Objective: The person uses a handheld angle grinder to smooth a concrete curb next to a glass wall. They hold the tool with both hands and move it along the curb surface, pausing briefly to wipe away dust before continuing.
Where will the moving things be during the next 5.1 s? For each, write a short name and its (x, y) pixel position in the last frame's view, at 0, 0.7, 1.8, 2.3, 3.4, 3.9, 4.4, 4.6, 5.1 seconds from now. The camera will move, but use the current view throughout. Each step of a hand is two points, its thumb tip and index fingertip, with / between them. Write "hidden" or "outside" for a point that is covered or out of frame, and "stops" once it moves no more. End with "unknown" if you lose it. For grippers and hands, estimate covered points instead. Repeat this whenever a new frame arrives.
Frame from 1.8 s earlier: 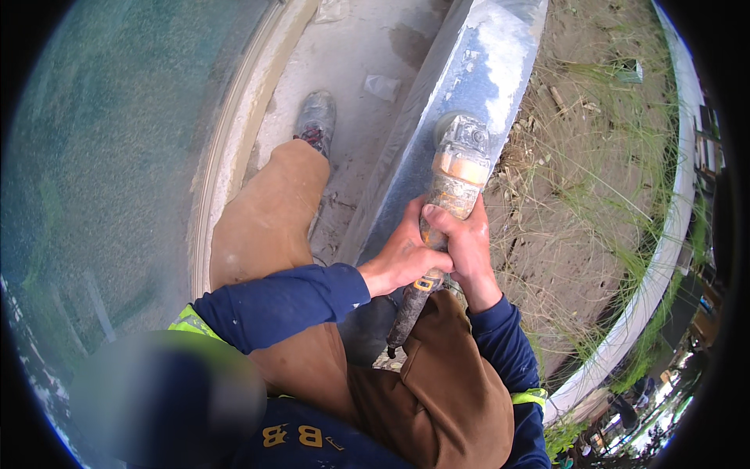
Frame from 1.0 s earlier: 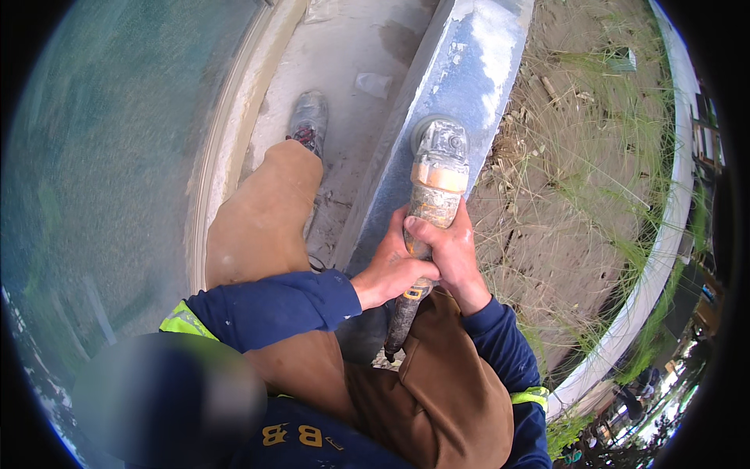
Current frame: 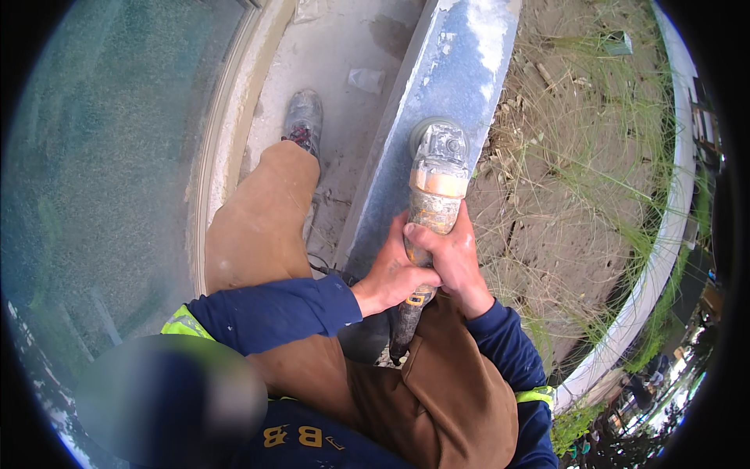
dusty yellow angle grinder: (432, 213) (458, 221) (435, 212) (465, 226) (469, 226) (471, 223) stops
left hand: (438, 277)/(421, 209) (453, 283)/(441, 214) (440, 273)/(423, 205) (460, 285)/(446, 217) (463, 286)/(454, 217) (465, 283)/(459, 219) (466, 281)/(455, 214) stops
right hand: (412, 225)/(434, 199) (441, 229)/(457, 206) (418, 220)/(438, 195) (448, 232)/(465, 212) (453, 233)/(468, 209) (458, 230)/(472, 207) (455, 228)/(470, 204) (456, 226)/(471, 205) (462, 225)/(474, 205)

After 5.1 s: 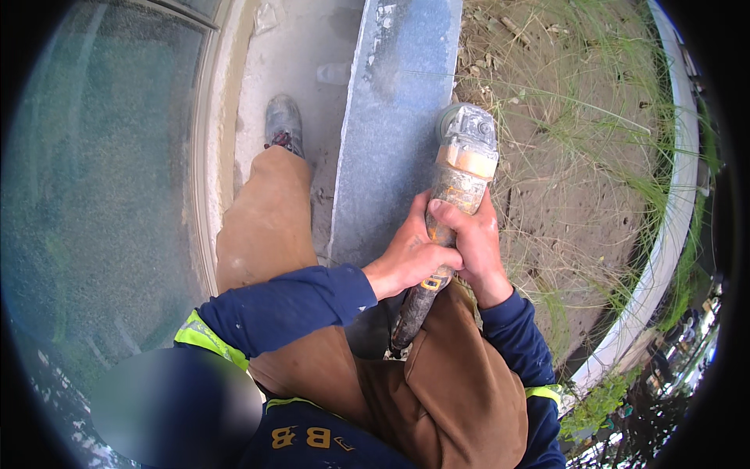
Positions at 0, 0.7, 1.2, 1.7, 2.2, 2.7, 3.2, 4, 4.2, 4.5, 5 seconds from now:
dusty yellow angle grinder: (455, 197) (455, 191) (454, 192) (452, 194) (445, 201) (445, 200) (448, 196) (448, 201) (432, 196) (443, 198) (431, 196)
left hand: (457, 260)/(437, 192) (458, 254)/(442, 188) (455, 254)/(438, 188) (457, 257)/(435, 190) (450, 264)/(427, 196) (450, 263)/(428, 195) (453, 260)/(431, 193) (449, 265)/(431, 196) (441, 257)/(417, 189) (445, 264)/(427, 195) (441, 260)/(418, 191)
right hand: (437, 203)/(453, 179) (439, 197)/(455, 175) (436, 200)/(452, 176) (434, 201)/(450, 177) (426, 211)/(443, 183) (426, 210)/(445, 184) (429, 206)/(447, 180) (425, 212)/(444, 186) (415, 208)/(432, 178) (421, 210)/(440, 183) (413, 209)/(432, 180)

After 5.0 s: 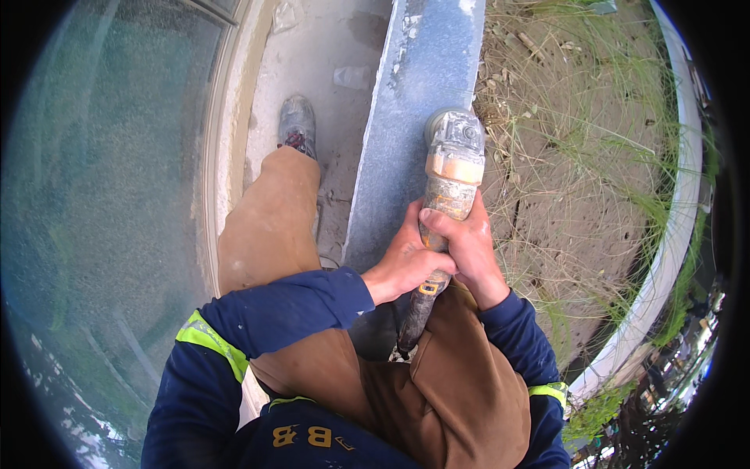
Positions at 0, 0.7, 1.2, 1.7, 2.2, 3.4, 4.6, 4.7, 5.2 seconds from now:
dusty yellow angle grinder: (446, 202) (454, 208) (451, 207) (455, 196) (455, 195) (463, 191) (469, 186) stops
left hand: (454, 263)/(433, 196) (454, 272)/(439, 207) (453, 269)/(435, 201) (462, 259)/(440, 192) (464, 258)/(440, 192) (466, 254)/(449, 188) (477, 248)/(454, 184) (477, 247)/(452, 183) (473, 246)/(459, 181)
right hand: (429, 213)/(447, 187) (433, 219)/(452, 195) (431, 217)/(449, 193) (438, 207)/(456, 181) (438, 206)/(455, 181) (447, 198)/(462, 174) (457, 195)/(469, 170) (455, 194)/(466, 167) (460, 189)/(474, 167)

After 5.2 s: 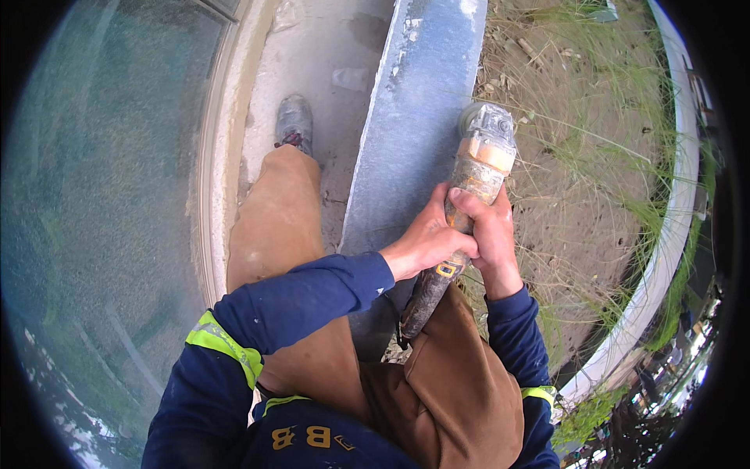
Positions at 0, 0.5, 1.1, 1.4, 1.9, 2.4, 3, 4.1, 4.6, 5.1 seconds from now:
dusty yellow angle grinder: (471, 189) (476, 185) (471, 180) (471, 180) (469, 182) (469, 184) (465, 186) (474, 167) (479, 166) (477, 161)
left hand: (469, 249)/(457, 185) (474, 245)/(460, 183) (474, 237)/(460, 178) (475, 237)/(463, 182) (474, 242)/(457, 178) (469, 247)/(456, 184) (468, 248)/(452, 183) (478, 231)/(459, 169) (481, 225)/(468, 168) (477, 222)/(466, 168)
right hand: (457, 193)/(472, 172) (463, 187)/(476, 170) (458, 183)/(470, 162) (457, 183)/(471, 163) (455, 187)/(468, 167) (452, 187)/(467, 166) (451, 191)/(465, 169) (461, 172)/(470, 151) (467, 167)/(478, 149) (462, 165)/(476, 149)

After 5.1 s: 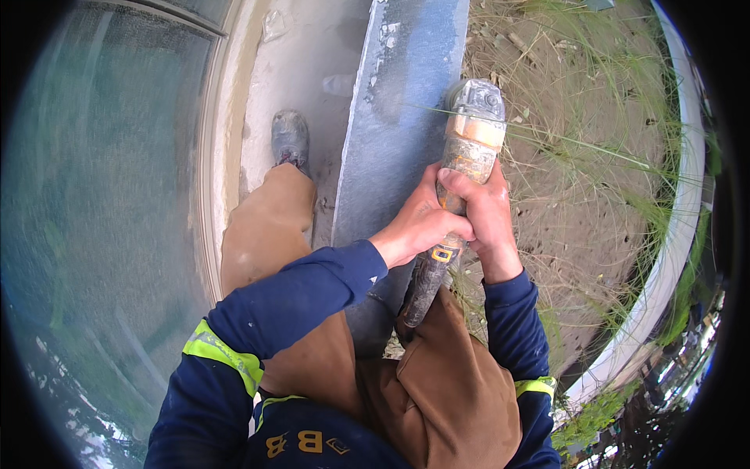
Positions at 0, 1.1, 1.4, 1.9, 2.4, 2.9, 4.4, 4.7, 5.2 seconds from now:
dusty yellow angle grinder: (464, 168) (464, 177) (460, 182) (459, 189) (457, 191) (439, 194) (316, 200) (334, 190) (363, 174)
left hand: (465, 231)/(454, 175) (467, 241)/(451, 176) (464, 245)/(448, 178) (460, 253)/(443, 183) (459, 254)/(442, 186) (447, 254)/(440, 187) (329, 228)/(362, 180) (353, 224)/(381, 184) (365, 205)/(389, 169)
right hand: (447, 174)/(463, 155) (447, 184)/(463, 161) (445, 187)/(460, 164) (442, 196)/(456, 170) (439, 198)/(456, 174) (428, 198)/(454, 174) unknown

